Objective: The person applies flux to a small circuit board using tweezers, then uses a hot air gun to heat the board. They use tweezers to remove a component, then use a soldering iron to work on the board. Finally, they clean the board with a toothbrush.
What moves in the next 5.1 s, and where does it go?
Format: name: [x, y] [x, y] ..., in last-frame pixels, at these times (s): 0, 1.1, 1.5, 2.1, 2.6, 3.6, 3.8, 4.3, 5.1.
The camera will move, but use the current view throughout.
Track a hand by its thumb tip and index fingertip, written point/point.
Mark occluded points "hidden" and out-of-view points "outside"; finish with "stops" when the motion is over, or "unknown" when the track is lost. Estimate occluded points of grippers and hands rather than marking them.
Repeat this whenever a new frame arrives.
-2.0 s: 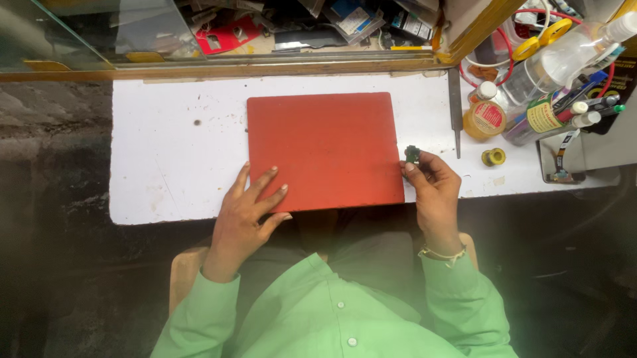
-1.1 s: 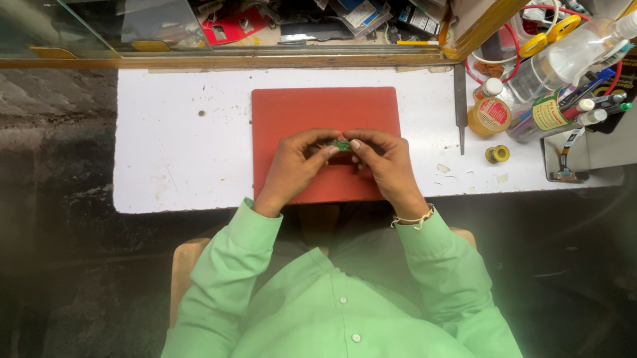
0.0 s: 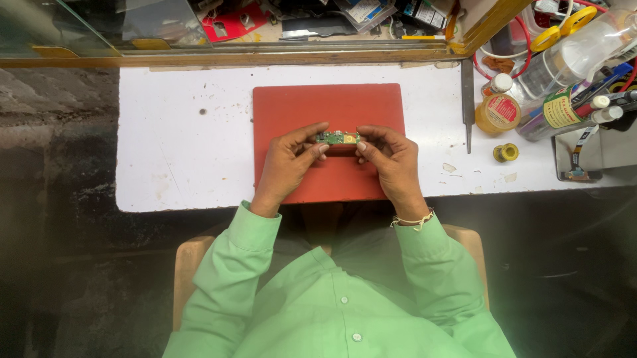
small green circuit board: [337, 138] [341, 148] [339, 146] [338, 143] [338, 145] [353, 153] [367, 146] [370, 141] [351, 214]
left hand: [325, 147]/[326, 124] [321, 149]/[326, 144] [320, 146]/[324, 135] [316, 142]/[321, 130] [316, 142]/[320, 132] [337, 163]/[339, 158] [343, 171]/[339, 165] [349, 187]/[343, 167] [339, 190]/[337, 173]
right hand: [361, 145]/[360, 131] [360, 149]/[362, 144] [361, 149]/[362, 145] [360, 151]/[358, 148] [357, 155]/[354, 151] [361, 149]/[358, 138] [368, 142]/[364, 120] [377, 137]/[366, 129] [354, 230]/[353, 222]

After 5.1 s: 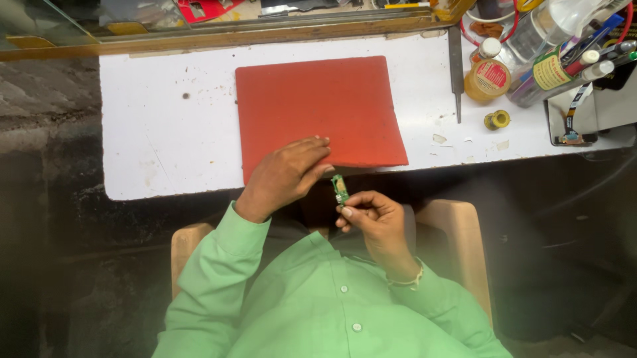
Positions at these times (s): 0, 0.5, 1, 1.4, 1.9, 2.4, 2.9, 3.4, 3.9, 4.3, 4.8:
small green circuit board: [340, 191] [327, 202] [331, 143] stops
round yellow flux jar: [486, 85] [486, 85] [486, 85] [486, 85] [490, 83] [316, 166] [302, 166] [264, 124] stops
round jar lid with red label: [491, 77] [491, 77] [491, 77] [491, 77] [496, 77] [327, 164] [338, 167] [471, 86] stops
left hand: [330, 169]/[327, 152] [330, 181]/[327, 162] [321, 146]/[322, 121] [316, 145]/[314, 125] [309, 142]/[304, 127] [297, 161]/[326, 136] [270, 139]/[314, 143] [225, 104]/[276, 98] [229, 105]/[277, 97] stops
right hand: [348, 210]/[347, 202] [339, 220]/[333, 213] [351, 147]/[343, 137] [431, 99]/[449, 80] [468, 87]/[512, 58] [304, 190]/[323, 129] [326, 190]/[326, 139] [451, 97]/[478, 73] [565, 78]/[575, 73] [577, 73]/[590, 61] [572, 63]/[576, 60]

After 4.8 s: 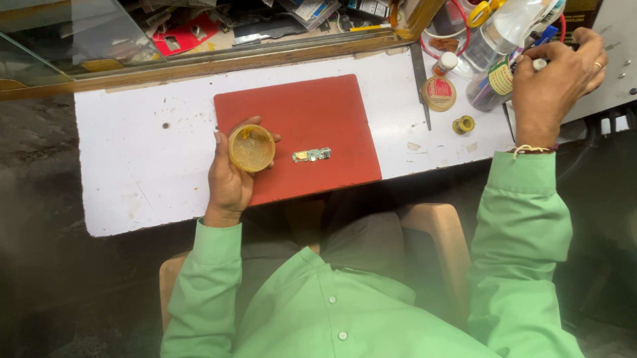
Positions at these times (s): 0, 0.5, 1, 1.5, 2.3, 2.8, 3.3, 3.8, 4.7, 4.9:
round yellow flux jar: [251, 148] [251, 148] [257, 146] [266, 150] [279, 155] [281, 158] [284, 159] [223, 145] [186, 144] [186, 144]
curved metal tweezers: hidden hidden hidden [357, 194] [330, 162] [326, 164] [323, 165] [364, 151] [376, 168] [379, 165]
left hand: [215, 132]/[258, 121] [215, 133]/[259, 120] [221, 131]/[260, 128] [237, 132]/[266, 131] [266, 136]/[280, 138] [273, 139]/[283, 139] [279, 142]/[287, 140] [199, 133]/[221, 131] [320, 165]/[316, 149] [323, 163]/[310, 155]
right hand: [523, 69]/[526, 66] [573, 125]/[583, 122] [310, 303]/[288, 290] [363, 193]/[350, 180] [323, 159]/[321, 154] [319, 163]/[315, 159] [319, 168]/[314, 161] [359, 154]/[357, 144] [369, 169]/[371, 158] [373, 167]/[375, 156]

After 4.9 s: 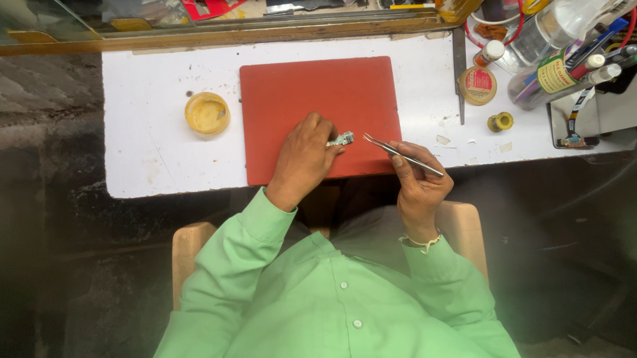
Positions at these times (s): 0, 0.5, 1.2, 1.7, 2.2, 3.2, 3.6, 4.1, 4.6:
small green circuit board: [338, 140] [338, 130] [338, 132] [338, 132] [338, 132] [336, 127] [328, 136] [335, 141] [331, 143]
curved metal tweezers: [403, 156] [400, 158] [380, 158] [377, 158] [381, 160] [404, 138] [397, 155] [390, 163] [388, 163]
left hand: [344, 148]/[331, 139] [339, 136]/[341, 137] [340, 141]/[342, 140] [339, 141]/[342, 139] [339, 141]/[342, 141] [339, 134]/[343, 128] [331, 135]/[332, 133] [332, 138]/[335, 139] [327, 140]/[330, 140]
right hand: [395, 158]/[399, 146] [389, 155]/[396, 149] [371, 152]/[373, 150] [372, 155]/[369, 152] [373, 155]/[375, 154] [401, 138]/[402, 127] [389, 152]/[395, 149] [376, 160]/[380, 159] [377, 162]/[381, 159]

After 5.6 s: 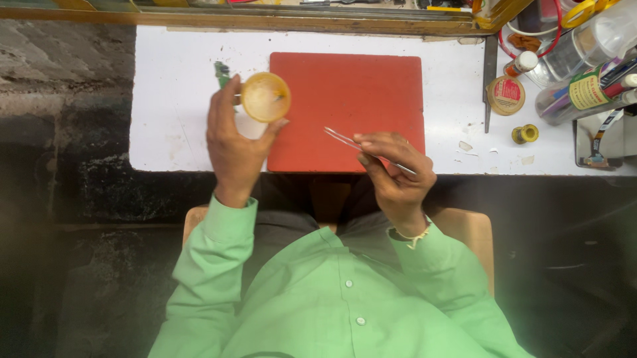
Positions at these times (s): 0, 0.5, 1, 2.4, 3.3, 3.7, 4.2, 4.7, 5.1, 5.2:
small green circuit board: [224, 79] [269, 97] [191, 78] [327, 125] [329, 127] stops
round yellow flux jar: [265, 97] [308, 119] [231, 94] [215, 101] stops
curved metal tweezers: [369, 150] [340, 127] [379, 119] [361, 153] [361, 153] [390, 156] [390, 142] stops
left hand: [286, 119]/[237, 78] [320, 139]/[284, 94] [255, 113]/[205, 74] [319, 131]/[328, 109] [322, 133]/[330, 111] [323, 131]/[331, 110] [325, 135]/[336, 112] stops
right hand: [360, 153]/[364, 145] [323, 123]/[326, 118] [374, 123]/[381, 113] [359, 163]/[356, 157] [360, 158]/[356, 153] [382, 155]/[392, 151] [388, 144]/[396, 138] [390, 138]/[396, 132] stops

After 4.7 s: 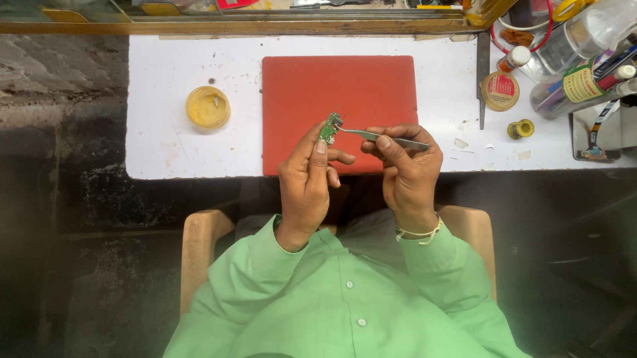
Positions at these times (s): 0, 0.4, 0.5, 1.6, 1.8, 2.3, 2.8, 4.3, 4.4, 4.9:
small green circuit board: [329, 129] [329, 129] [327, 129] [332, 132] [333, 130] [345, 137] [346, 140] [334, 124] [336, 125] [346, 140]
curved metal tweezers: [385, 139] [385, 138] [385, 138] [397, 141] [405, 142] [416, 155] [399, 162] [451, 102] stops
left hand: [319, 141]/[332, 117] [318, 139]/[330, 117] [318, 141]/[329, 116] [318, 141]/[334, 131] [323, 141]/[333, 122] [336, 147]/[347, 120] [338, 150]/[349, 125] [320, 125]/[333, 140] [322, 126]/[335, 141] [335, 137]/[337, 155]
right hand: [384, 139]/[390, 132] [389, 137]/[394, 131] [389, 137]/[394, 131] [393, 145]/[405, 137] [403, 143]/[413, 137] [410, 156]/[422, 152] [391, 159]/[400, 158] [451, 109]/[457, 106] [451, 105]/[458, 103] [381, 134]/[375, 123]

